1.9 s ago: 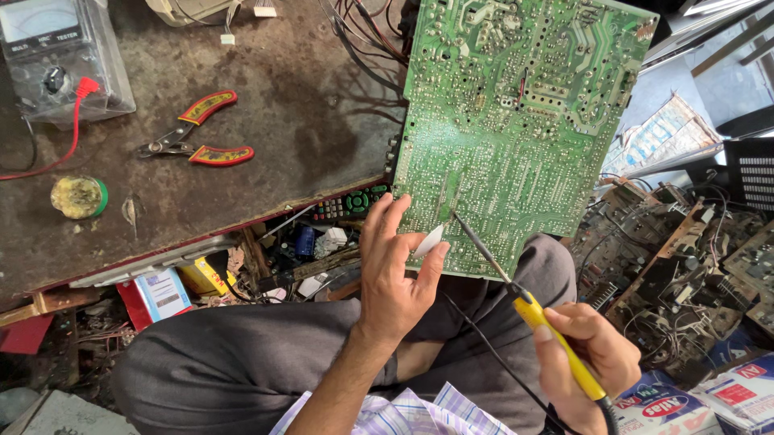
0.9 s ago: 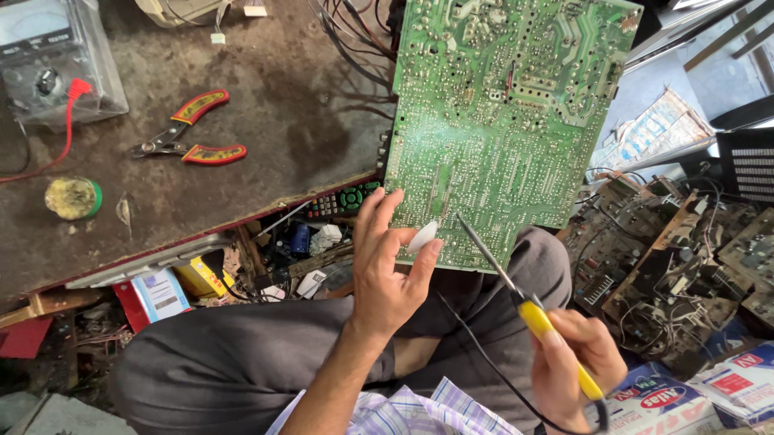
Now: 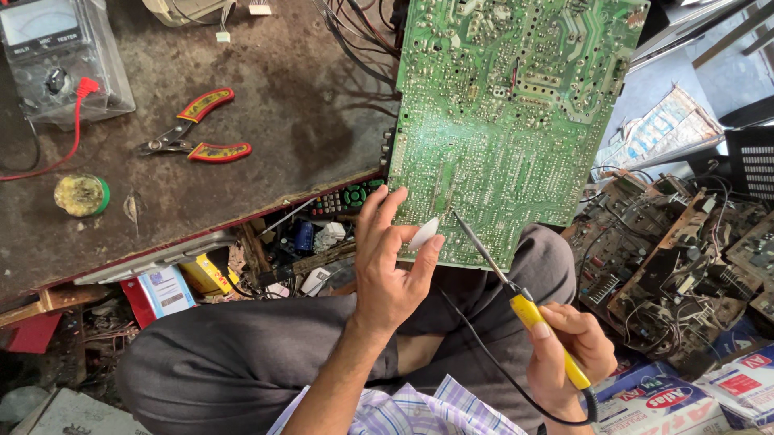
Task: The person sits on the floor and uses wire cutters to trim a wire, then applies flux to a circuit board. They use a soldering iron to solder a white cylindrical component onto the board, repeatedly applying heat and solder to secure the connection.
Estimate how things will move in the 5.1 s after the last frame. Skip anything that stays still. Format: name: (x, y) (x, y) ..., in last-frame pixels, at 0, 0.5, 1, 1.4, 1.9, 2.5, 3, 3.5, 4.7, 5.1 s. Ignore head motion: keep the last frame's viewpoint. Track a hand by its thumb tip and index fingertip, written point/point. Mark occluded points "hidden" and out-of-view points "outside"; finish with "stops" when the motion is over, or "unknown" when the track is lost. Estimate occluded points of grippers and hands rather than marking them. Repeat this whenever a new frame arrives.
yellow-handled soldering iron: (527, 312) (524, 305) (524, 299) (528, 297) (526, 298) (570, 312) (534, 312) (529, 306) (525, 301) (521, 303)
small white solder wire spool: (424, 234) (425, 233) (426, 232) (428, 233) (425, 230) (410, 210) (422, 229) stops
left hand: (440, 239)/(418, 232) (440, 239)/(419, 230) (442, 238)/(420, 231) (443, 239)/(420, 231) (438, 238)/(417, 232) (427, 212)/(410, 209) (439, 235)/(419, 227) stops
right hand: (543, 320)/(547, 318) (539, 313)/(542, 312) (545, 308)/(542, 305) (550, 306)/(549, 303) (549, 311)/(547, 307) (592, 326)/(593, 323) (549, 319)/(556, 314) (545, 315)/(551, 309) (546, 309)/(546, 303) (538, 310)/(541, 305)

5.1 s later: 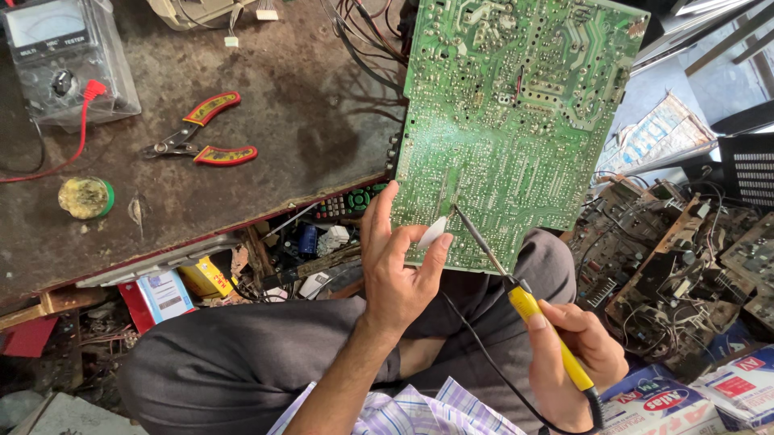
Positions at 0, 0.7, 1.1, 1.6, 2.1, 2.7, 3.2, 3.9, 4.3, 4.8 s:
yellow-handled soldering iron: (526, 306) (577, 331) (541, 327) (519, 319) (514, 316) (509, 311) (504, 312) (520, 334) (527, 322) (511, 310)
small white solder wire spool: (433, 232) (423, 226) (429, 223) (432, 224) (433, 225) (433, 225) (433, 225) (427, 219) (431, 210) (433, 216)
left hand: (450, 239)/(429, 233) (439, 229)/(421, 226) (443, 228)/(427, 223) (446, 230)/(431, 223) (448, 233)/(432, 224) (450, 234)/(434, 224) (449, 233)/(433, 223) (440, 224)/(426, 217) (444, 215)/(429, 211) (445, 225)/(434, 216)
right hand: (544, 313)/(546, 308) (598, 350)/(598, 344) (547, 341)/(564, 325) (525, 328)/(539, 313) (522, 325)/(536, 311) (513, 321)/(527, 313) (510, 321)/(523, 311) (527, 343)/(544, 335) (535, 331)/(550, 325) (518, 317)/(531, 312)

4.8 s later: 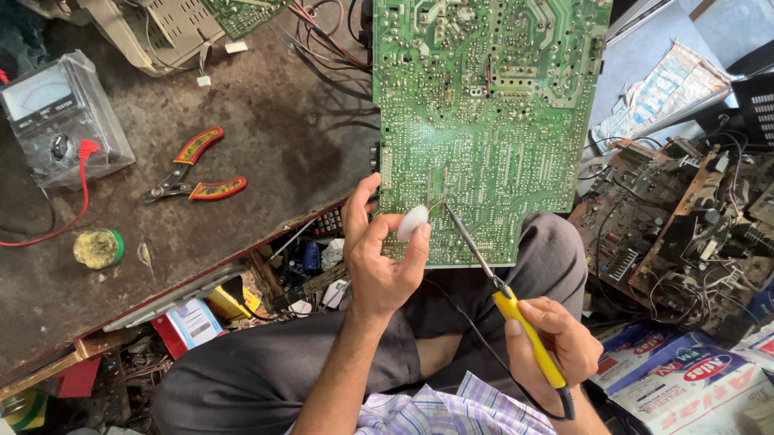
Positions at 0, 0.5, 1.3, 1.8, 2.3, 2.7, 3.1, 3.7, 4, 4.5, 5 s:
yellow-handled soldering iron: (508, 306) (499, 302) (545, 310) (521, 303) (517, 296) (544, 287) (529, 287) (522, 281) (520, 279) (536, 266) (538, 263)
small white solder wire spool: (412, 222) (414, 226) (400, 211) (417, 220) (418, 217) (423, 216) stops
left hand: (425, 230)/(414, 222) (427, 233)/(415, 227) (412, 218)/(402, 214) (429, 224)/(410, 228) (431, 221)/(416, 224) (438, 220)/(420, 222) stops
right hand: (516, 312)/(529, 306) (505, 308)/(518, 306) (551, 316)/(567, 310) (530, 309)/(543, 298) (527, 303)/(540, 293) (555, 295)/(570, 288) (542, 293)/(554, 283) (533, 285)/(544, 276) (532, 285)/(541, 276) (552, 274)/(551, 268) (558, 271)/(553, 266)

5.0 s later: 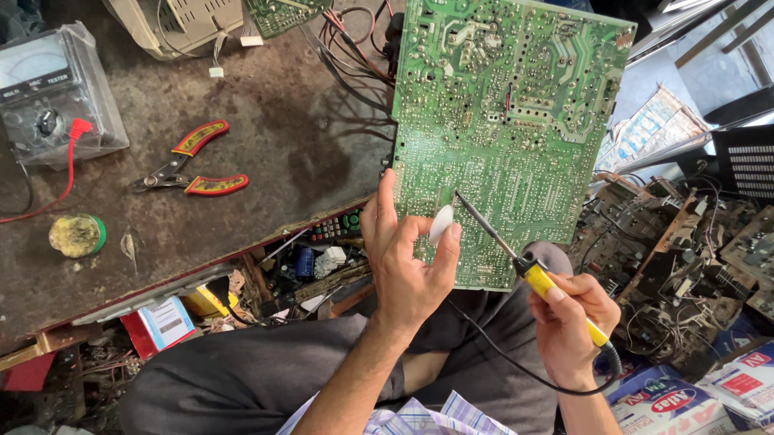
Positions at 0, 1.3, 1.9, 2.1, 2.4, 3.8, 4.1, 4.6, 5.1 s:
yellow-handled soldering iron: (539, 282) (557, 288) (549, 332) (559, 345) (574, 349) (507, 307) (503, 305) stops
small white solder wire spool: (440, 224) (424, 224) (92, 339) outside (401, 215) (428, 223) stops
left hand: (457, 230)/(434, 229) (434, 232)/(414, 225) (7, 370)/(6, 362) (49, 338)/(47, 332) (401, 228)/(387, 221) (443, 227)/(423, 231) (442, 227)/(425, 230) (442, 225)/(424, 226) (440, 226)/(424, 223)
right hand: (559, 291)/(554, 286) (572, 299)/(567, 292) (572, 349)/(567, 337) (580, 362)/(580, 348) (590, 363)/(596, 356) (516, 316)/(528, 307) (511, 313)/(523, 308) (511, 310)/(523, 312) (505, 313)/(519, 310)

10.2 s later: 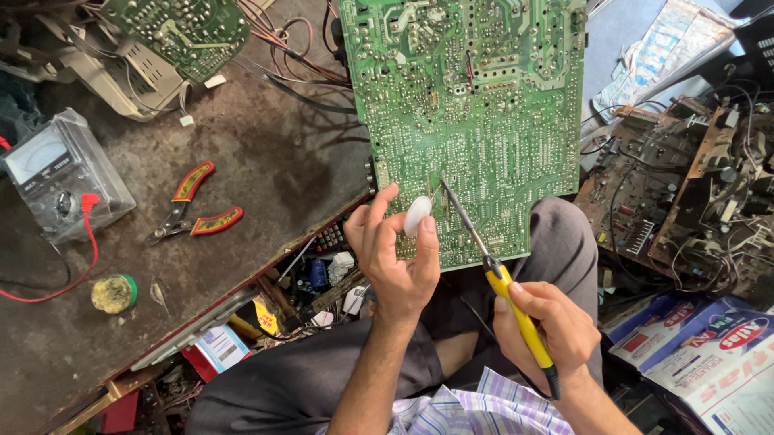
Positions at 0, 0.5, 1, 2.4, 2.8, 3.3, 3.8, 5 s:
yellow-handled soldering iron: (499, 280) (503, 279) (510, 279) (589, 299) (535, 336) (600, 312) (548, 347) (498, 307)
small white solder wire spool: (417, 216) (418, 214) (421, 215) (112, 311) (182, 334) (146, 304) (417, 243) (419, 243)
round green flux tin: (114, 294) (114, 294) (114, 294) (118, 303) (165, 286) stops
left hand: (429, 220)/(415, 216) (429, 219)/(414, 214) (428, 222)/(415, 218) (124, 315)/(110, 316) (189, 342)/(186, 338) (153, 303)/(162, 297) (427, 252)/(413, 245) (431, 250)/(418, 247)
right hand: (505, 289)/(517, 290) (506, 289)/(521, 288) (516, 290)/(528, 285) (589, 302)/(600, 297) (542, 343)/(547, 321) (599, 317)/(605, 305) (550, 364)/(566, 346) (503, 318)/(513, 310)

